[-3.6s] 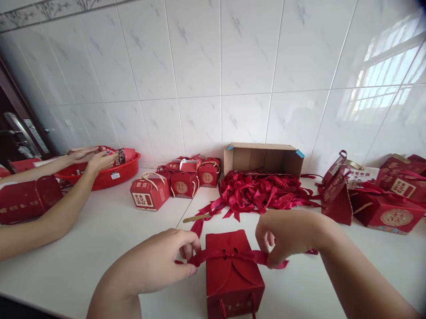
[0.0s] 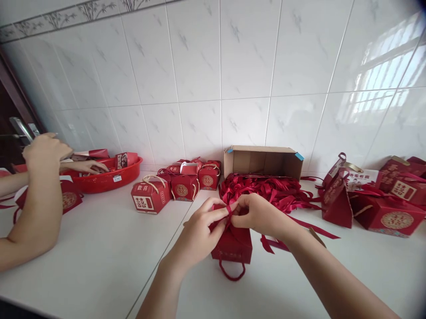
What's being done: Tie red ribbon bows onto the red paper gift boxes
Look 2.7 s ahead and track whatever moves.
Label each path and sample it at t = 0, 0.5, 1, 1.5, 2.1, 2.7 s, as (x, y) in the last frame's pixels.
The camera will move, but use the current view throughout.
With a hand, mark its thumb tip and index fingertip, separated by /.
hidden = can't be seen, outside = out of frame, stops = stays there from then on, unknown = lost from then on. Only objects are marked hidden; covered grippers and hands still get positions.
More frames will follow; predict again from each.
red paper gift box with rope handle: (232, 241) (225, 261) (223, 253) (245, 264) (233, 259) (230, 256)
red satin ribbon: (230, 211) (228, 225) (226, 229) (243, 236) (237, 235) (235, 232)
left hand: (226, 218)/(238, 217) (224, 226)/(231, 234) (208, 224)/(209, 230) (233, 233)/(230, 241) (222, 230)/(217, 233) (222, 223)/(217, 230)
right hand: (237, 223)/(240, 225) (236, 238)/(247, 235) (254, 235)/(254, 236) (260, 224)/(259, 228) (264, 244)/(270, 251) (261, 247)/(266, 255)

